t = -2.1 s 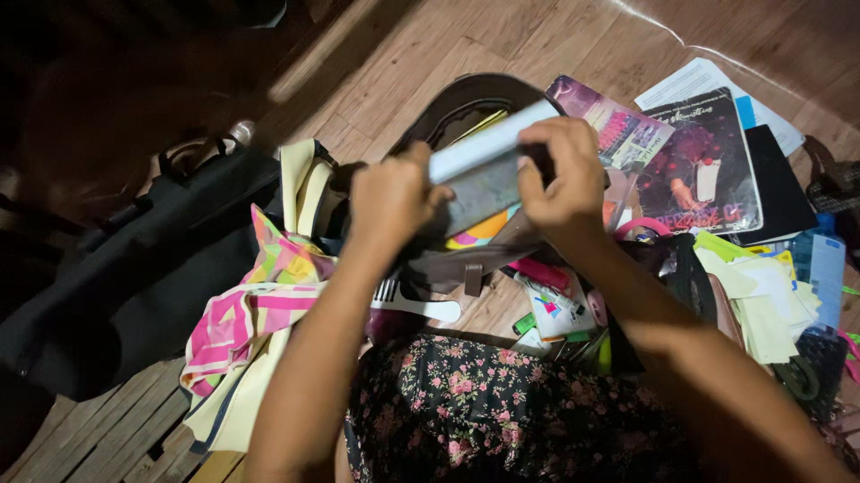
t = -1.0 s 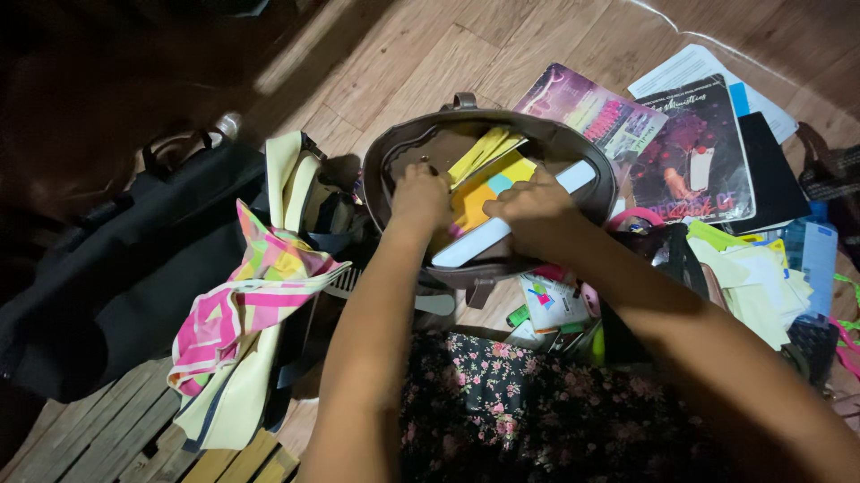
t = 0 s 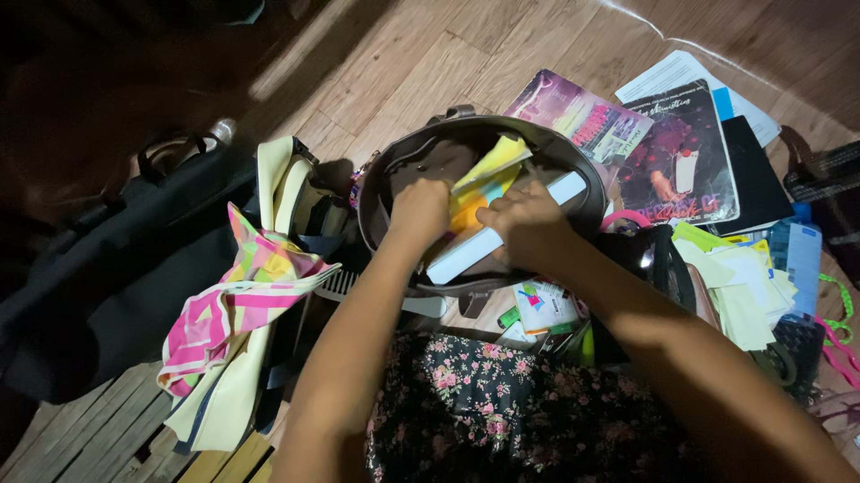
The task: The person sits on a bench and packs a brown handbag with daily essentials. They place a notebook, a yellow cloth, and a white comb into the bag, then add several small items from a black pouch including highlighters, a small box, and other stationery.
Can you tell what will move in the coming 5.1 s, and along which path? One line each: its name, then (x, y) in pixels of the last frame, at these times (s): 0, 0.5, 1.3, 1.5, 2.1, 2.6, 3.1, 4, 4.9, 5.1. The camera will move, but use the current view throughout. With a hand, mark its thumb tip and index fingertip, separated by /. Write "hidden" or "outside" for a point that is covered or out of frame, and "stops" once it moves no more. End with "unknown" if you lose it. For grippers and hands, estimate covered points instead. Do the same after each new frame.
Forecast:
patterned notebook with white edges: (504, 232) (506, 235) (517, 224) (516, 224) (459, 250) (459, 250) (459, 250) (459, 250) (489, 260) (487, 261)
yellow book with colored circles: (486, 182) (517, 171) (504, 186) (506, 194) (475, 146) (444, 189) (484, 196) (497, 188) (495, 220) (491, 221)
brown handbag: (481, 207) (481, 207) (477, 220) (479, 216) (482, 258) (489, 213) (486, 202) (483, 191) (489, 216) (489, 219)
left hand: (442, 208)/(446, 199) (449, 205)/(455, 185) (441, 224)/(440, 209) (444, 229)/(445, 215) (422, 202)/(424, 196) (456, 273)/(441, 254) (455, 279)/(439, 262) (456, 267)/(432, 242) (388, 214)/(374, 174) (375, 209)/(374, 172)
right hand: (500, 253)/(488, 226) (491, 255)/(490, 235) (459, 289)/(437, 263) (455, 289)/(440, 266) (511, 196)/(523, 140) (523, 186)/(512, 168) (504, 190)/(495, 190) (476, 256)/(442, 209) (495, 240)/(492, 237) (492, 247)/(480, 240)

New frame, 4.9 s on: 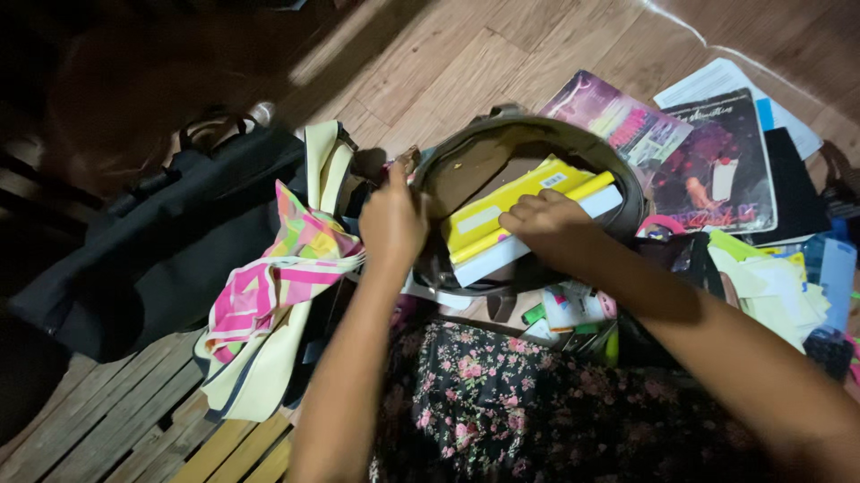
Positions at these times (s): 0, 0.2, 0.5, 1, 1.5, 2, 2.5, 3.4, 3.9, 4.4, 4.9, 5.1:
patterned notebook with white edges: (531, 240) (529, 242) (516, 232) (471, 177) (450, 184) (479, 195) (491, 173) (495, 170) (506, 162) stops
yellow book with colored circles: (524, 212) (521, 212) (514, 209) (477, 161) (452, 164) (469, 144) (472, 174) (461, 145) (456, 140) stops
brown handbag: (524, 204) (523, 208) (513, 198) (480, 186) (461, 186) (475, 191) (504, 202) (485, 179) (479, 164) stops
black mesh pouch: (665, 288) (665, 288) (665, 288) (665, 288) (665, 288) (665, 288) (665, 288) (665, 288) (665, 288) (706, 300) (693, 298) (705, 300)
left hand: (418, 199)/(408, 158) (406, 194)/(408, 157) (536, 310)/(524, 282) (521, 322)/(524, 316) (523, 307)/(527, 298) (445, 210)/(469, 149) (473, 198)/(481, 189) (474, 193)/(482, 165) (529, 196)/(512, 199) (539, 217)/(511, 210) (536, 225)/(522, 176) (549, 310)/(536, 314)
right hand: (521, 233)/(518, 229) (518, 239)/(506, 232) (520, 241)/(503, 223) (479, 184)/(459, 177) (452, 192)/(436, 187) (522, 164)/(492, 125) (610, 120)/(597, 89) (552, 273)/(565, 247) (571, 263)/(571, 222) (667, 275)/(687, 248) (688, 313)/(708, 306) (689, 308)/(705, 306)

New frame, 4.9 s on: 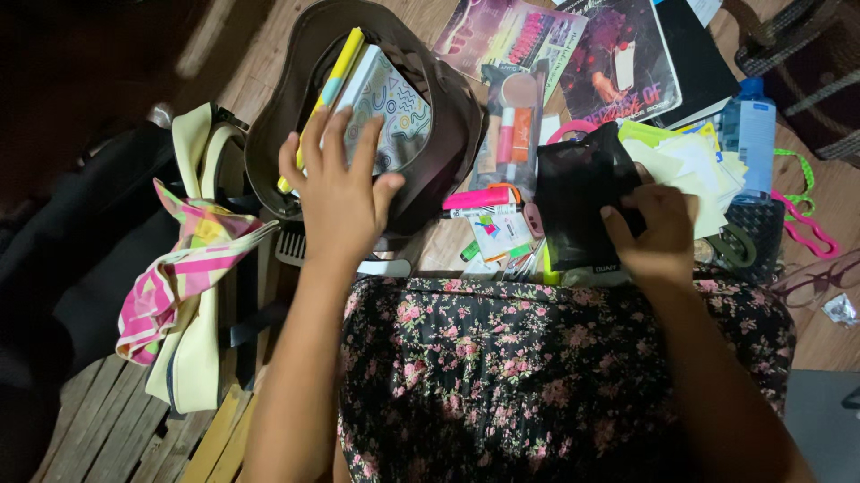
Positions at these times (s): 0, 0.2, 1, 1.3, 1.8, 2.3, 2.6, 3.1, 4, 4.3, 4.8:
black mesh pouch: (586, 199) (591, 197) (481, 246) (456, 269) (456, 270) (438, 274) (446, 271) (447, 263) (442, 268) (448, 267) (457, 265)
left hand: (402, 171)/(377, 126) (448, 249)/(446, 257) (438, 266)/(410, 227) (392, 277)/(367, 254) (421, 277)/(413, 248) (396, 280)/(398, 256) (405, 271)/(412, 256) (410, 267)/(414, 252) (410, 269)/(414, 253) (417, 270)/(420, 255) (429, 270)/(427, 252)
right hand: (607, 215)/(625, 203) (605, 210)/(619, 203) (469, 317)/(455, 295) (517, 278)/(518, 257) (543, 249)/(540, 251) (523, 281)/(501, 267) (508, 293)/(501, 282) (502, 282)/(521, 252) (504, 320)/(508, 316) (508, 313)/(525, 277) (515, 277)/(527, 266)

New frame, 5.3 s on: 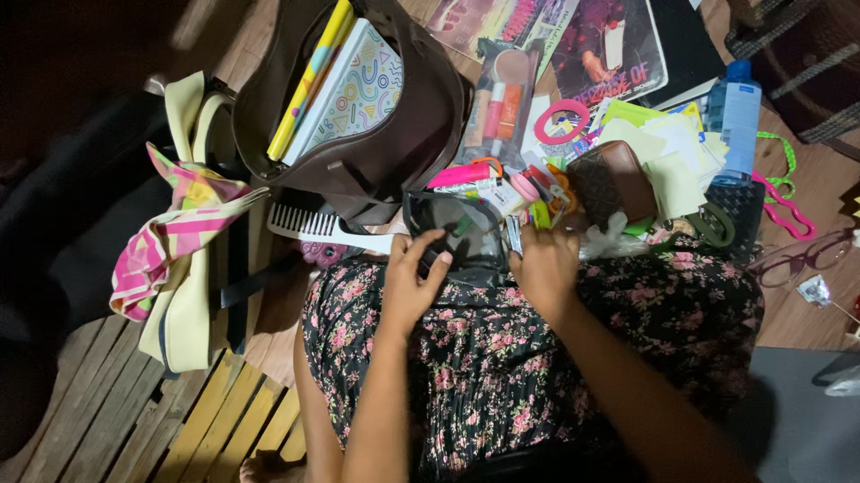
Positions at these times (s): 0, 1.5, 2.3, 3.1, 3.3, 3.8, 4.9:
black mesh pouch: (454, 235) (439, 248) (450, 251) (439, 256) (443, 258) (450, 266) (440, 245)
bunch of pens: (515, 233) (438, 210) hidden (454, 255) (453, 264) stops
white glue bottle with orange cap: hidden hidden hidden hidden hidden (517, 260) (528, 236)
left hand: (447, 259)/(439, 234) (455, 287)/(447, 274) (441, 267)/(437, 262) (422, 271)/(415, 244) (417, 270)/(412, 239) (441, 305)/(435, 296) (444, 290)/(437, 280)
right hand: (510, 254)/(525, 231) (455, 230)/(456, 227) (457, 263)/(461, 260) (479, 257)/(478, 255) (491, 255)/(474, 246) (538, 256)/(526, 248) (517, 251)/(533, 225)

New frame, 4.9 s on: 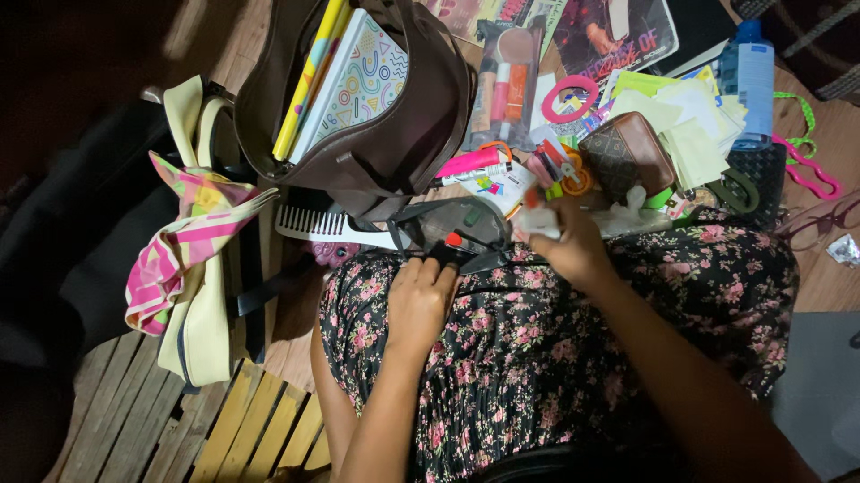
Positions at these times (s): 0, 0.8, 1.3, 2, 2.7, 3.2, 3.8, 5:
white glue bottle with orange cap: (537, 219) (443, 243) (436, 225) (416, 228) (428, 234) (428, 231) (428, 226) (445, 225)
left hand: (458, 280)/(450, 270) (459, 282)/(448, 282) (452, 276)/(442, 276) (409, 250)/(385, 232) (404, 251)/(381, 231) (407, 251)/(385, 232) (420, 253)/(390, 229) (438, 240)/(432, 218)
right hand: (527, 235)/(542, 208) (440, 258)/(439, 222) (437, 237)/(430, 213) (431, 241)/(434, 228) (438, 242)/(426, 224) (441, 237)/(436, 216) (434, 243)/(445, 220) (457, 243)/(459, 235)

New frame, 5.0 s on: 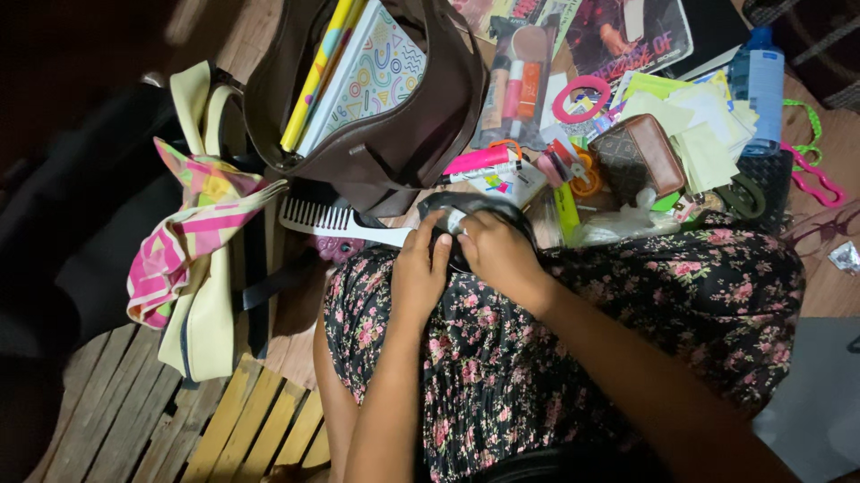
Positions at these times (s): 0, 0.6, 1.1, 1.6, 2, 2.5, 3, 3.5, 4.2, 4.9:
yellow highlighter: (566, 212) (560, 200) (585, 201) (485, 217) (461, 250) (463, 241) (463, 243) (465, 244) (476, 248) (476, 248)
left hand: (446, 235)/(440, 213) (445, 234)/(444, 230) (488, 284)/(475, 249) (479, 284)/(478, 269) (463, 275)/(461, 262) (466, 278)/(465, 263) (465, 277)/(462, 264) (469, 277)/(463, 262) (465, 256)/(453, 247) (451, 249)/(444, 232)
right hand: (464, 239)/(467, 231) (557, 217)/(573, 185) (586, 205)/(594, 190) (492, 227)/(492, 208) (474, 257)/(472, 250) (482, 250)/(481, 238) (479, 259)/(484, 238) (482, 257)/(486, 241) (532, 189)/(549, 179) (502, 163)/(490, 150)

